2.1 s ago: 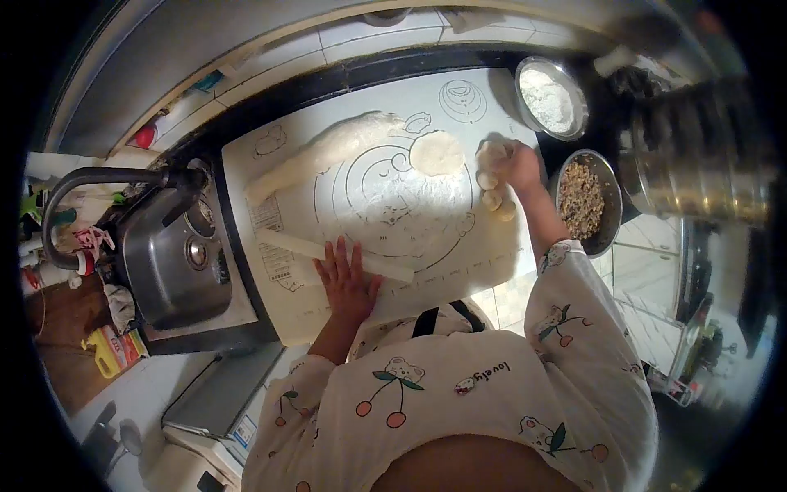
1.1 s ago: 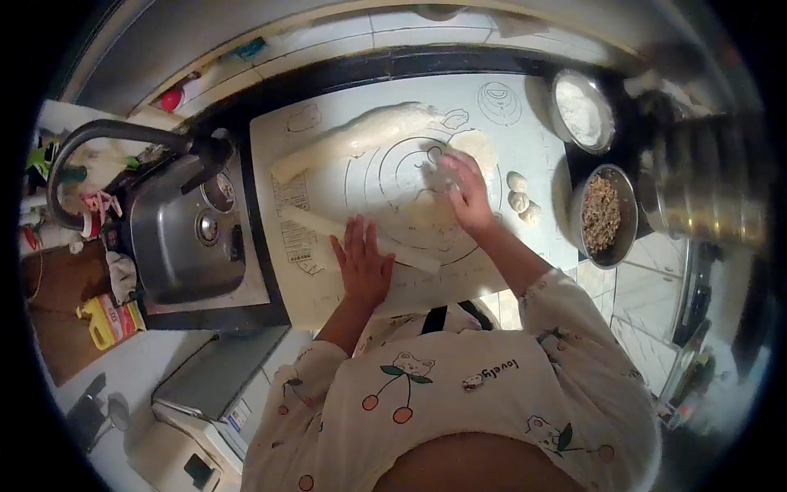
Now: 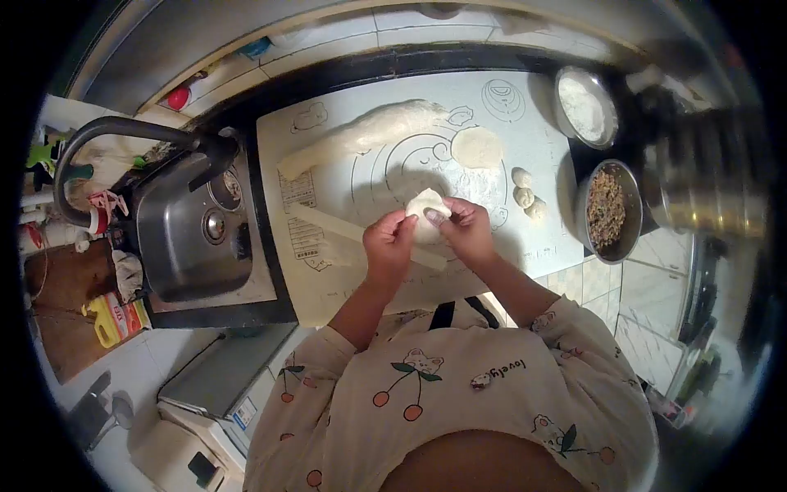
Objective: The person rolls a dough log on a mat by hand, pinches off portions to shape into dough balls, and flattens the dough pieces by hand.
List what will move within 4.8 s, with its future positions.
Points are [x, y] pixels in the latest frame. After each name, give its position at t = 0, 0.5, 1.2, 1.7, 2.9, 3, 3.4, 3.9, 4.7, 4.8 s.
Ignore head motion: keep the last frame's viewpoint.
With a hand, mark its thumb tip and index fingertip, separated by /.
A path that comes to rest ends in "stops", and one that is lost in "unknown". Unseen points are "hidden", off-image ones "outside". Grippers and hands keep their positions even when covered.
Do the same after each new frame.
white rolling pin: [366, 236] [366, 236] [366, 236] hidden [368, 237] [364, 205] [369, 221] [361, 242] [352, 247] [350, 254]
small dough piece: [425, 214] [429, 223] [420, 228] hidden [416, 236] [419, 231] [422, 235] [415, 231] [414, 219] [418, 223]
left hand: [411, 221]/[409, 211] [416, 217]/[417, 211] [413, 228]/[413, 219] [354, 263]/[351, 250] [405, 242]/[382, 209] [412, 213]/[389, 179] [409, 218]/[386, 184] [395, 234]/[371, 198] [384, 244]/[354, 212] [381, 254]/[348, 222]
right hand: [429, 217]/[427, 204] [442, 222]/[436, 215] [453, 196]/[451, 194] [244, 275]/[227, 271] [420, 225]/[413, 215] [423, 219]/[415, 210] [424, 219]/[418, 209] [429, 231]/[432, 215] [426, 212]/[426, 195] [432, 221]/[434, 207]

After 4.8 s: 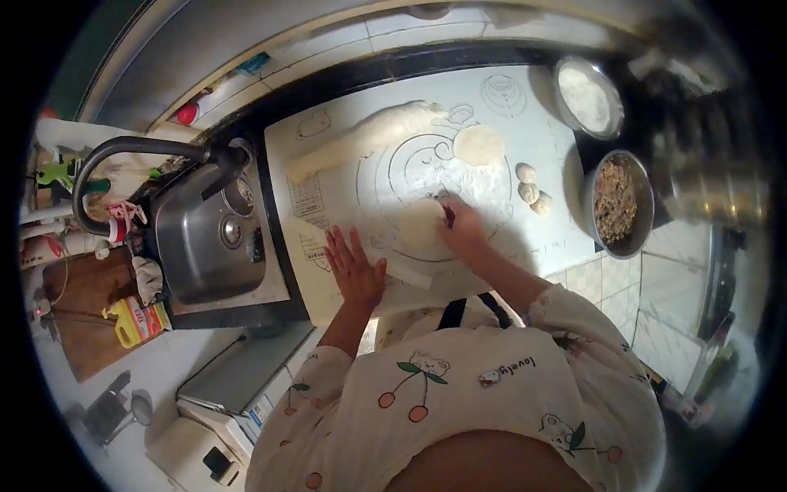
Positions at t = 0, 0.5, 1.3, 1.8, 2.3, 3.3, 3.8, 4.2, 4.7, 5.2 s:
white rolling pin: [357, 255] [363, 240] [362, 235] [362, 231] [365, 217] [357, 252] [369, 210] [356, 250] stops
small dough piece: [422, 223] [423, 231] [422, 237] [427, 237] [428, 236] [428, 227] [435, 224] [438, 215] [507, 140] [507, 140]
small dough piece: [525, 173] [525, 173] [525, 173] [525, 173] [525, 173] [525, 173] [525, 173] [525, 173] [526, 175] [459, 214]
left hand: [387, 254]/[353, 224] [391, 227]/[359, 198] unknown
right hand: [435, 220]/[437, 206] [433, 213]/[436, 203] [442, 240]/[448, 234] [438, 222]/[441, 216] [434, 224]/[428, 216] [450, 223]/[450, 212] [439, 207]/[443, 199] [453, 202]/[454, 193] [525, 174]/[531, 164] [444, 218]/[442, 176]

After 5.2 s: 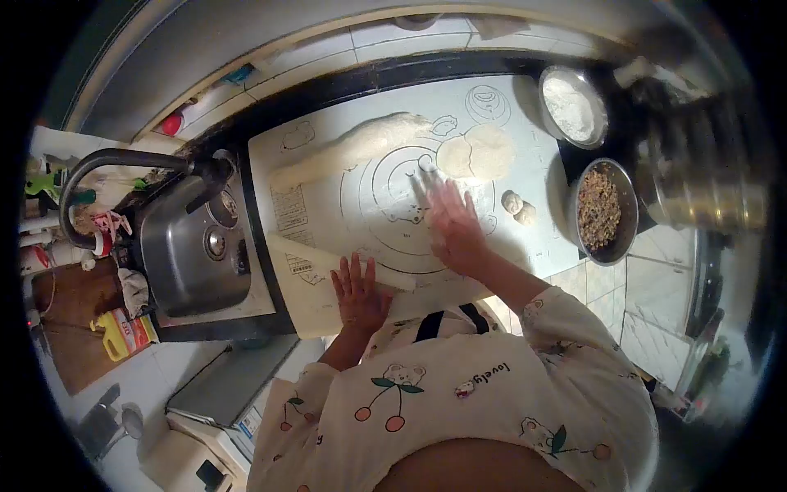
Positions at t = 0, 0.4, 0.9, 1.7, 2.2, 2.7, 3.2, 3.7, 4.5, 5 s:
white rolling pin: [341, 263] [341, 263] [340, 264] [370, 250] [373, 247] [369, 246] [365, 262] [365, 225] [362, 246] [363, 233]
small dough piece: [443, 226] [425, 214] [427, 221] [418, 238] [419, 242] [408, 237] [412, 234] [417, 229] [413, 239] [419, 239]
right hand: [427, 231]/[426, 189] [405, 200]/[411, 163] [432, 235]/[431, 215] [424, 243]/[429, 207] [430, 250]/[433, 215] [417, 252]/[407, 235] [425, 226]/[420, 214] [411, 219]/[407, 210] [420, 231]/[424, 228] [424, 229]/[425, 224]

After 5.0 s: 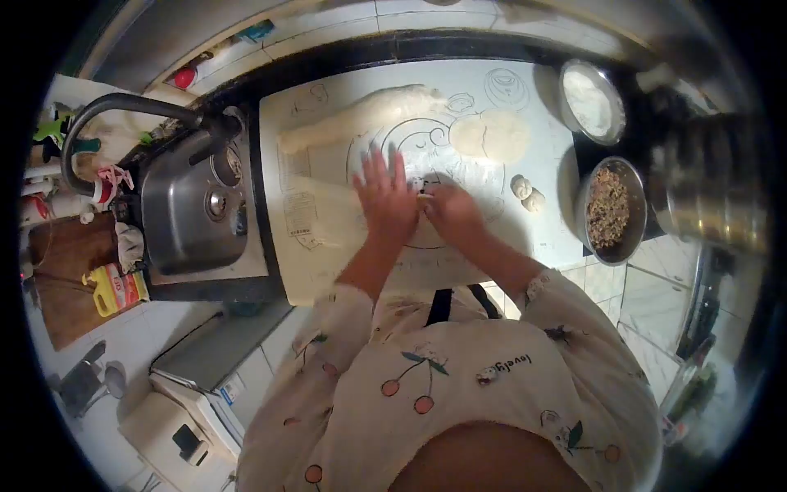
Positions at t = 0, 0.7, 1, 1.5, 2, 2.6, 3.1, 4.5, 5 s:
white rolling pin: [366, 200] [361, 225] [360, 201] [358, 234] [358, 233] [359, 228] stops
small dough piece: [423, 212] [423, 208] [432, 207] [459, 162] [492, 135] stops
small dough piece: [520, 187] [520, 187] [520, 187] [520, 187] [502, 192] [444, 194] [452, 203] [401, 202] [404, 207]
left hand: [415, 195]/[394, 159] [414, 228]/[384, 195] [421, 187]/[392, 153] [408, 254]/[382, 221] [408, 251]/[381, 219] [400, 242]/[372, 209] [405, 243]/[398, 218] [384, 188]/[392, 183] [394, 188]/[396, 179]
right hand: [429, 202]/[431, 197] [432, 200]/[437, 195] [432, 200]/[442, 186] [474, 172]/[475, 164] [501, 193]/[503, 185] [419, 170]/[428, 134] [460, 186]/[465, 173] [412, 201]/[413, 195] [411, 185]/[412, 179]

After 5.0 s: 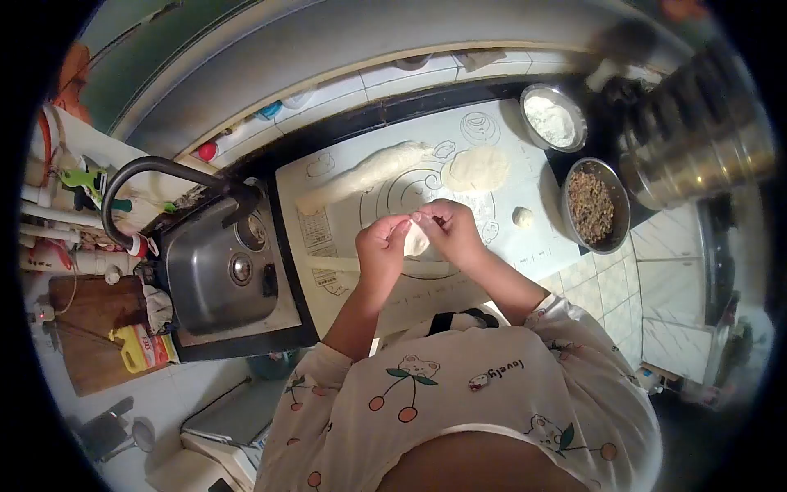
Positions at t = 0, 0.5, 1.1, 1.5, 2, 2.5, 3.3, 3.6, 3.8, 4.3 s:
small dough piece: [414, 239] [404, 223] [419, 236] [412, 224] [411, 230] [415, 234] [419, 241] [428, 250] [426, 246] [418, 239]
left hand: [405, 223]/[405, 216] [379, 216]/[385, 203] [400, 217]/[404, 213] [400, 220]/[406, 216] [387, 219]/[390, 218] [386, 221]/[385, 221] [397, 228]/[396, 223] [401, 228]/[405, 227] [400, 233]/[396, 220] [395, 245]/[386, 223]
right hand: [417, 217]/[417, 214] [421, 218]/[421, 219] [430, 215]/[426, 217] [428, 217]/[424, 216] [439, 216]/[431, 216] [433, 210]/[427, 211] [437, 224]/[431, 223] [436, 228]/[431, 221] [439, 234]/[438, 220] [433, 249]/[433, 234]

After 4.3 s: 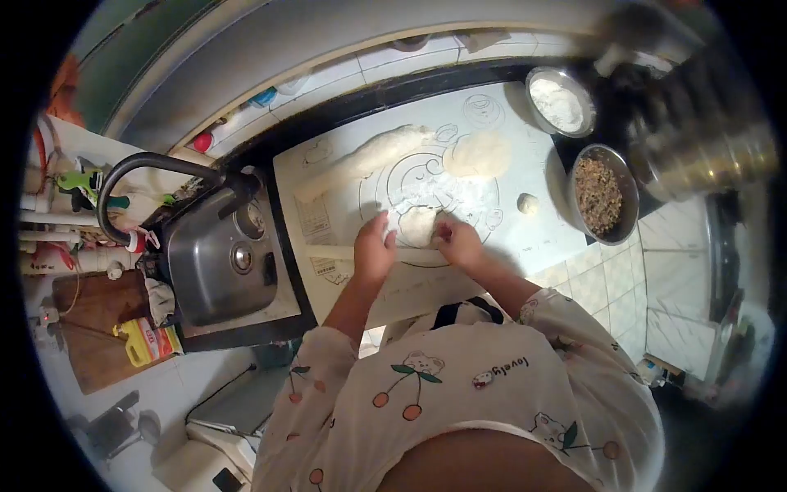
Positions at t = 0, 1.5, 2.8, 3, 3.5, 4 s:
white rolling pin: [378, 256] [373, 235] [372, 234] [375, 262] [386, 245] [394, 241]
small dough piece: [418, 226] [421, 233] [429, 235] [433, 249] [454, 223] [454, 223]
left hand: [395, 232]/[386, 210] [406, 232]/[381, 201] [414, 227]/[382, 199] [410, 277]/[381, 247] [423, 265]/[397, 221] [406, 257]/[407, 227]
right hand: [434, 237]/[434, 221] [423, 216]/[425, 211] [432, 222]/[437, 214] [434, 228]/[436, 221] [438, 217]/[425, 215] [519, 292]/[523, 283]

